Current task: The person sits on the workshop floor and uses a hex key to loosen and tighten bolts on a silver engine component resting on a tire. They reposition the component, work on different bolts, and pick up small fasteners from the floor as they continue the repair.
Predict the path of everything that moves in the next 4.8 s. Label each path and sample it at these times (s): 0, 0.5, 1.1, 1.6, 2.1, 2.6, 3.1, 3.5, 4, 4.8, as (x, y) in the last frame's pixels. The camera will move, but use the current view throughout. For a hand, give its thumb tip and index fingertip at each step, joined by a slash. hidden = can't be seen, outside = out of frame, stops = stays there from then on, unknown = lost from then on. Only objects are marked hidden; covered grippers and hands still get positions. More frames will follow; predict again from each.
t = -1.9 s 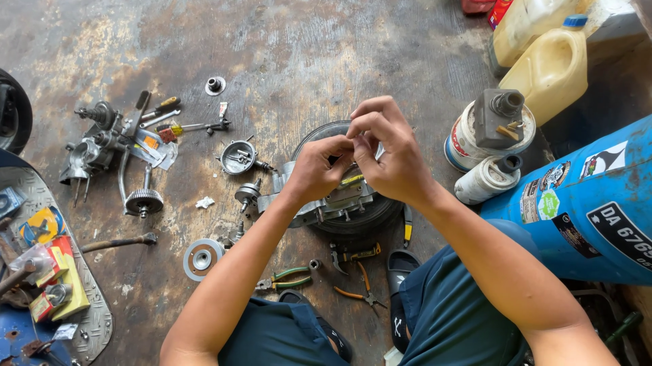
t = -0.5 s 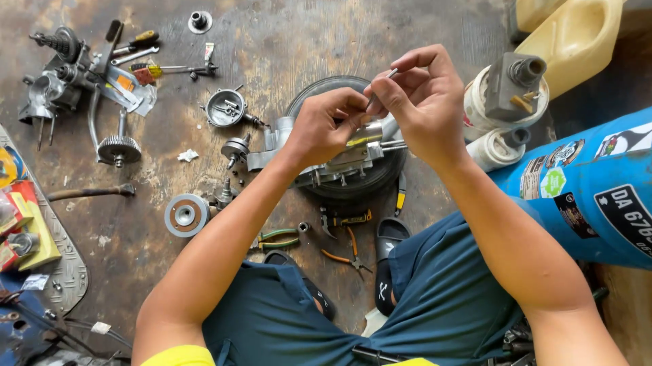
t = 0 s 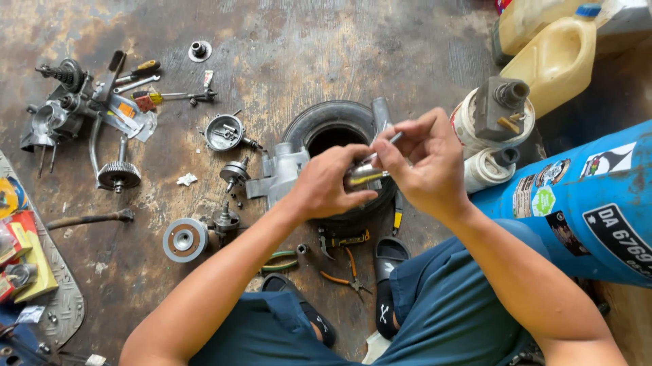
silver L-shaped hex key: (381, 149) (384, 126) (377, 108) (383, 108) (379, 109) (376, 110) (380, 120) stops
left hand: (373, 197)/(368, 149) (350, 156)/(372, 140) (363, 133)/(372, 130) (371, 134)/(368, 136) (365, 138)/(371, 143) (373, 132)/(365, 142) (367, 146)/(375, 146) (361, 153)/(372, 152) (356, 152)/(366, 154) (354, 153)/(364, 153)
right hand: (381, 143)/(401, 129) (389, 124)/(388, 93) (368, 118)/(363, 94) (376, 115)/(396, 93) (374, 117)/(363, 130) (369, 136)/(380, 112) (373, 130)/(375, 133) (371, 132)/(374, 130) (376, 129)/(383, 129) (373, 130)/(374, 129)

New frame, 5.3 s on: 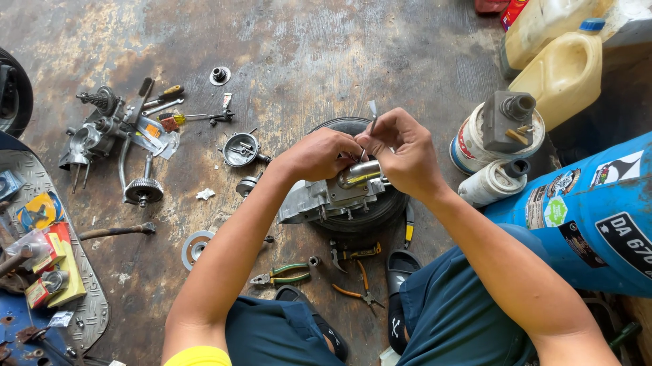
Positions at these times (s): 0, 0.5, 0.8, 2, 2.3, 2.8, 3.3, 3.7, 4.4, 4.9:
silver L-shaped hex key: (370, 128) (371, 131) (371, 127) (370, 132) (372, 129) (373, 132) (373, 130) (391, 110) (402, 128) (406, 149)
small dark bolt: hidden hidden hidden hidden hidden hidden hidden (363, 152) (347, 175) (343, 183)
left hand: (349, 162)/(360, 163) (349, 161)/(356, 163) (350, 160)/(355, 162) (349, 161)/(344, 158) (350, 162)/(349, 158) (353, 160)/(347, 157) (352, 160)/(350, 157) (358, 152)/(361, 151) (342, 180)/(353, 167) (344, 187)/(343, 161)
right hand: (362, 138)/(374, 134) (361, 141)/(369, 139) (363, 139)/(366, 134) (369, 133)/(371, 137) (368, 136)/(366, 136) (369, 139)/(361, 139) (365, 137)/(359, 136) (385, 112)/(375, 107) (398, 125)/(390, 124) (394, 155)/(394, 150)

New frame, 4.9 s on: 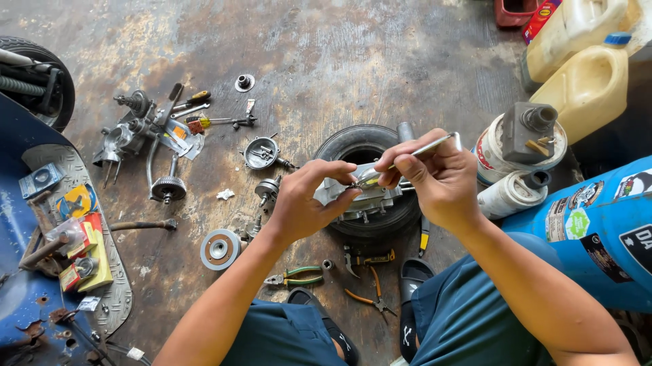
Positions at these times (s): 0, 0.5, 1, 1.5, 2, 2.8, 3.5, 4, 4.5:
silver L-shaped hex key: (413, 156) (427, 158) (430, 174) (421, 160) (373, 133) (371, 161) (337, 177) (282, 191) (248, 200)
small dark bolt: (352, 186) (354, 182) (357, 186) (360, 180) (327, 151) (287, 203) (259, 238) hidden hidden
left hand: (354, 190)/(353, 165) (354, 185)/(356, 171) (363, 188)/(362, 176) (356, 181)/(360, 174) (321, 154)/(323, 149) (295, 230)/(296, 222) (252, 242)/(255, 238) (265, 258)/(263, 252) (273, 242)/(271, 237)
right hand: (401, 160)/(401, 156) (411, 162)/(419, 159) (407, 176)/(415, 166) (394, 167)/(397, 162) (359, 143)/(361, 134) (350, 174)/(355, 164) (323, 196)/(323, 185) (235, 216)/(235, 210) (243, 206)/(241, 202)

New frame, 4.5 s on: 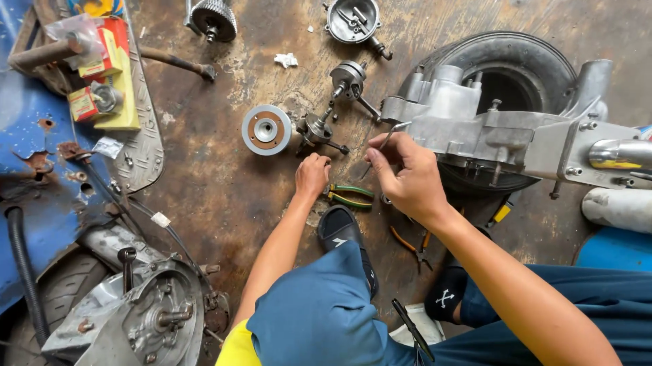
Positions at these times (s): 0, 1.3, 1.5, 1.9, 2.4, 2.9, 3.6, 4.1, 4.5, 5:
silver L-shaped hex key: (383, 145) outside outside outside outside outside outside outside outside outside
left hand: (329, 168)/(328, 162) (559, 166)/(585, 158) (555, 197)/(588, 180) (577, 195)/(604, 192) (589, 196)/(609, 195) (617, 206)/(638, 202) (598, 202)/(623, 205) (563, 199)/(587, 195) (563, 192)/(573, 191) (563, 192)/(562, 190)
right hand: (371, 151)/(370, 144) outside outside outside outside outside outside outside outside outside

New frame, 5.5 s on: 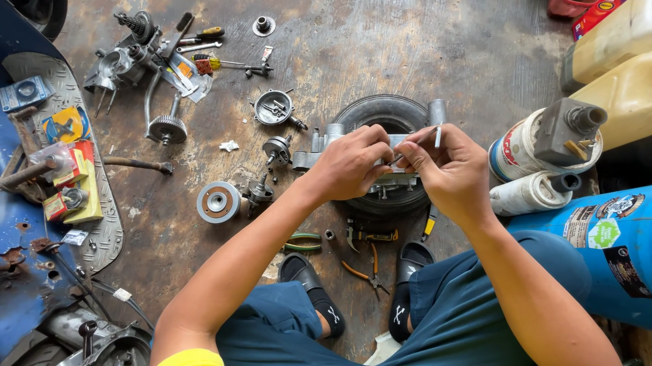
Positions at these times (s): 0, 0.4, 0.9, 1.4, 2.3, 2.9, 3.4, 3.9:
left hand: (392, 167)/(382, 162) (386, 168)/(387, 162) (394, 166)/(383, 162) (389, 170)/(387, 167) (387, 170)/(384, 166) (375, 178)/(378, 164) (380, 172)/(378, 165) (380, 171)/(376, 162)

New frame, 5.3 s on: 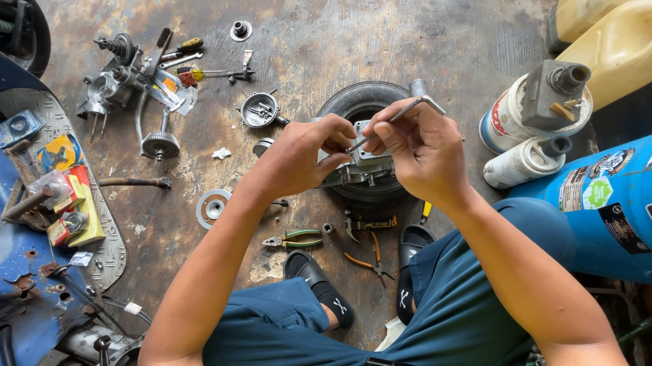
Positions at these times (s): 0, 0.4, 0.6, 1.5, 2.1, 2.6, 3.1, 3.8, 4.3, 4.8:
silver L-shaped hex key: (392, 119) (391, 115) (344, 121) (265, 156) (266, 154) (315, 100) (459, 117) (438, 117) (437, 118) (430, 115)
left hand: (347, 156)/(352, 134) (347, 161)/(355, 137) (310, 172)/(314, 157) (274, 211)/(274, 203) (273, 211)/(272, 200) (273, 164)/(289, 153) (390, 132)/(400, 105) (386, 137)/(400, 115) (412, 143)/(425, 132) (413, 141)/(420, 139)
right hand: (378, 125)/(381, 123) (374, 121)/(383, 117) (326, 130)/(333, 125) (258, 161)/(263, 158) (259, 157)/(263, 156) (306, 106)/(308, 112) (459, 106)/(455, 108) (437, 113)/(430, 117) (424, 127)/(428, 126) (422, 126)/(426, 121)

